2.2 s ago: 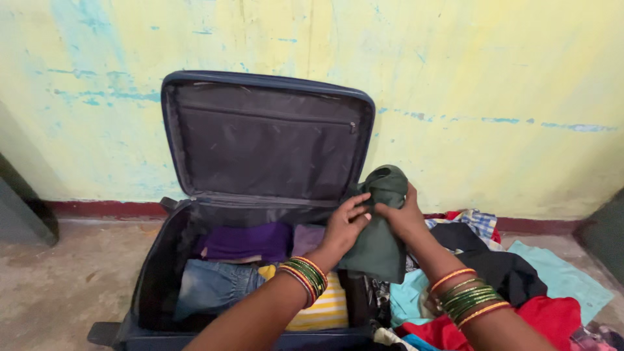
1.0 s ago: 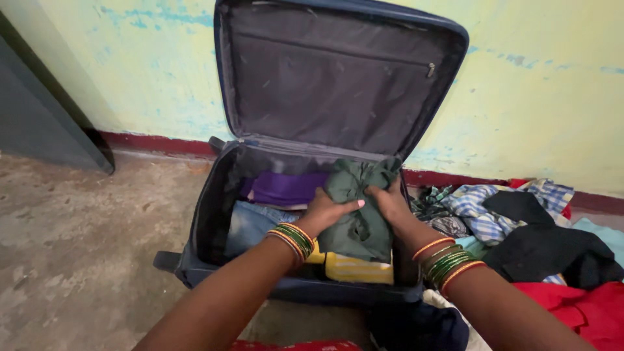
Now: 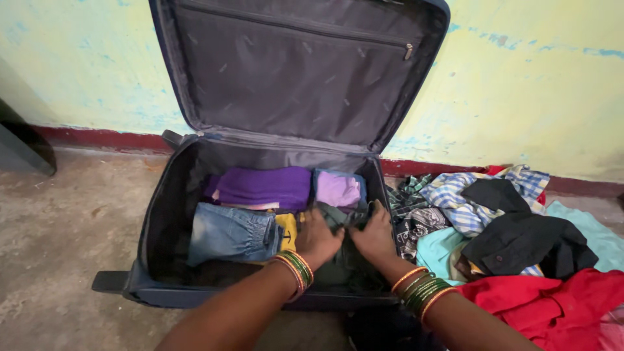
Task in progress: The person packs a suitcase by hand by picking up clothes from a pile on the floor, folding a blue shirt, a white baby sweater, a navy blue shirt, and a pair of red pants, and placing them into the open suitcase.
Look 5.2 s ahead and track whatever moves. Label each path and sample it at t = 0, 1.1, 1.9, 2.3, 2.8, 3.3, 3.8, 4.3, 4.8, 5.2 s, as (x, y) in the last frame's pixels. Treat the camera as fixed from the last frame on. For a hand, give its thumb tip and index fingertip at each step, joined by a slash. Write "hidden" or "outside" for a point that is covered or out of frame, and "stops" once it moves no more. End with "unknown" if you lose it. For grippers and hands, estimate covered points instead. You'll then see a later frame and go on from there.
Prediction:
dark green folded garment: (346, 249) (347, 252) (430, 348) stops
blue shirt with striped hem: (472, 323) (472, 323) (472, 323) (472, 323) (472, 323) (477, 327) (485, 272) (566, 273) (557, 234) (560, 237)
left hand: (342, 232)/(314, 212) (345, 208)/(337, 210) (409, 86)/(408, 79) (492, 119)/(488, 120) (474, 261)/(471, 247) (470, 266)/(465, 251) (492, 228)/(482, 191) (574, 177)/(549, 166) (565, 117)/(528, 112) (562, 134)/(528, 123)
right hand: (350, 226)/(381, 200) (359, 222)/(358, 216) (549, 136)/(505, 138) (544, 185)/(531, 180) (478, 293)/(471, 282) (468, 308)/(472, 300) (485, 221)/(478, 206) (592, 167)/(574, 147) (555, 169)/(535, 156) (551, 147)/(552, 113)

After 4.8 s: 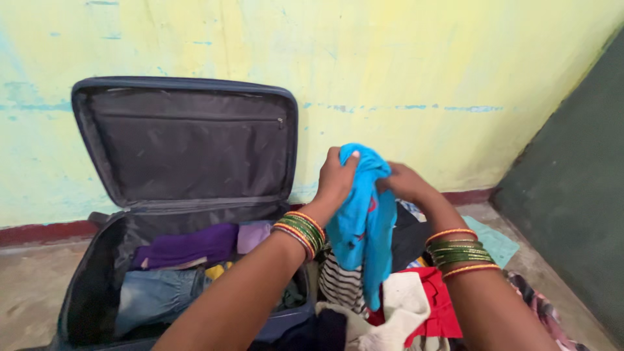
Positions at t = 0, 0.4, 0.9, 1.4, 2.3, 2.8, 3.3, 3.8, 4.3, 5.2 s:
blue shirt with striped hem: (361, 219) (349, 220) (327, 214) (344, 192) (344, 232) (329, 228) (316, 201) (286, 215) (255, 249) (245, 245)
left hand: (358, 153)/(347, 153) (354, 162)/(344, 159) (331, 145)/(327, 143) (313, 132)/(331, 137) (330, 176)/(317, 158) (308, 198)/(306, 168) (257, 122)/(262, 129) (211, 98)/(224, 101) (222, 143)/(218, 134) (197, 123)/(195, 118)
right hand: (379, 184)/(370, 178) (365, 171)/(362, 151) (355, 215)/(354, 206) (386, 149)/(379, 151) (385, 196)/(384, 179) (382, 160)/(388, 156) (377, 121)/(372, 116) (373, 88)/(355, 88) (337, 166)/(338, 155) (336, 151)/(335, 147)

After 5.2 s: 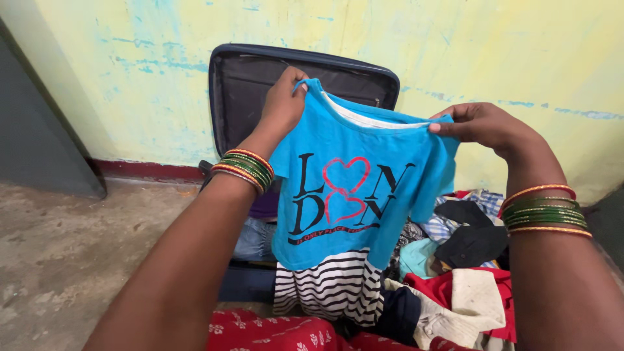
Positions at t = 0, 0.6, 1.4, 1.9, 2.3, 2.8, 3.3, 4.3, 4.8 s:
blue shirt with striped hem: (351, 195) (362, 202) (357, 196) (358, 195) (360, 194) (362, 195) (353, 204) (371, 199) (394, 185)
left hand: (305, 84)/(303, 80) (315, 94)/(310, 91) (322, 102)/(311, 92) (323, 100)/(316, 97) (318, 94)/(315, 82) (347, 84)/(334, 83) (381, 92)/(373, 100) (389, 106)/(389, 98) (365, 117)/(366, 117)
right hand: (435, 130)/(432, 126) (425, 109)/(425, 103) (433, 107)/(427, 112) (437, 105)/(444, 124) (442, 102)/(439, 113) (406, 88)/(396, 104) (390, 85)/(379, 98) (388, 122)/(388, 126) (419, 114)/(420, 113)

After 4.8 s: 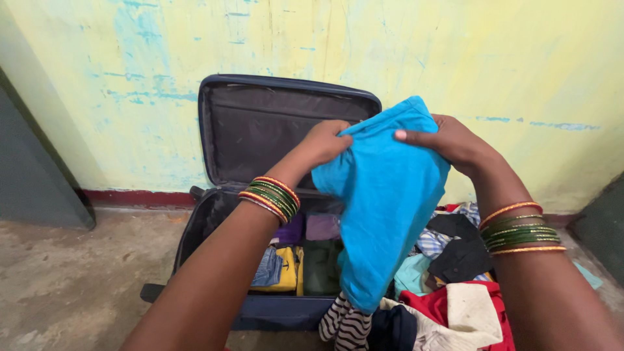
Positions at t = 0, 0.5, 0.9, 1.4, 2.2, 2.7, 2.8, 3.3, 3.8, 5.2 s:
blue shirt with striped hem: (382, 205) (375, 207) (374, 206) (370, 208) (397, 201) (381, 188) (373, 182) (362, 193) (365, 195) (383, 163)
left hand: (350, 140)/(352, 140) (346, 120)/(345, 116) (354, 115)/(357, 131) (369, 114)/(374, 138) (412, 140)/(394, 139) (401, 179)/(370, 155) (391, 178)/(360, 159) (352, 170)/(347, 169) (351, 151)/(348, 143) (390, 190)/(361, 156)
right hand: (399, 137)/(401, 135) (388, 133)/(384, 136) (384, 124)/(383, 129) (386, 117)/(384, 113) (425, 111)/(432, 120) (397, 106)/(399, 110) (387, 106)/(388, 109) (384, 106)/(386, 109) (385, 177)/(387, 191) (408, 121)/(395, 125)

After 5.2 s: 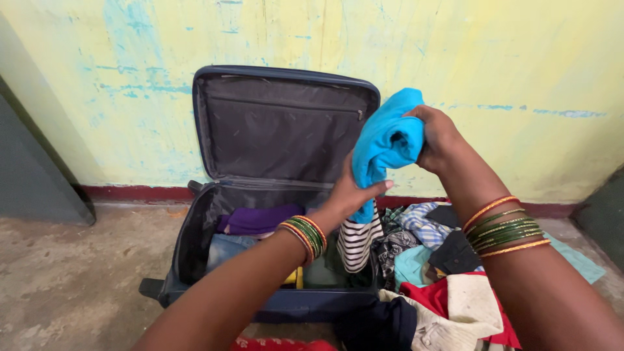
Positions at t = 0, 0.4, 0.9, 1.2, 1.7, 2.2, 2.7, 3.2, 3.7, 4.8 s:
blue shirt with striped hem: (382, 156) (367, 148) (368, 153) (363, 163) (371, 172) (376, 162) (374, 154) (363, 174) (369, 189) (387, 178)
left hand: (389, 183)/(360, 149) (353, 167)/(361, 179) (328, 145)/(335, 145) (337, 149)/(331, 144) (383, 174)/(368, 146) (350, 155)/(362, 158) (340, 141)/(344, 149) (365, 155)/(343, 143) (353, 153)/(365, 162) (357, 159)/(345, 167)
right hand: (407, 113)/(395, 117) (394, 113)/(380, 116) (403, 142)/(385, 143) (384, 160)/(398, 155) (368, 148)/(376, 153) (383, 143)/(381, 136) (402, 138)/(394, 140) (379, 147)/(364, 163) (363, 168)/(366, 170) (411, 153)/(400, 159)

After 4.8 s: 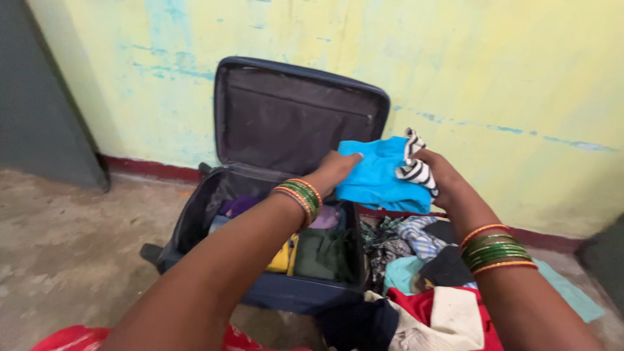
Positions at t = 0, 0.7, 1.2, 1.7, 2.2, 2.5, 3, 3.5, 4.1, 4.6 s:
blue shirt with striped hem: (385, 175) (315, 214) (277, 248) (274, 267) (265, 258) (269, 261) (269, 264) (274, 257) stops
left hand: (360, 156)/(348, 163) (301, 199)/(295, 199) (264, 234)/(262, 234) (257, 259)/(252, 258) (258, 252)/(259, 228) (257, 260)/(267, 237) (261, 258)/(264, 239) (274, 231)/(271, 227) (313, 149)/(324, 151) (384, 156)/(394, 163)
right hand: (412, 156)/(401, 160) (335, 201)/(332, 207) (300, 236)/(307, 222) (298, 264)/(306, 244) (286, 264)/(289, 230) (292, 262)/(290, 247) (292, 266)/(294, 252) (293, 251)/(298, 242) (379, 177)/(373, 175) (488, 203)/(484, 196)

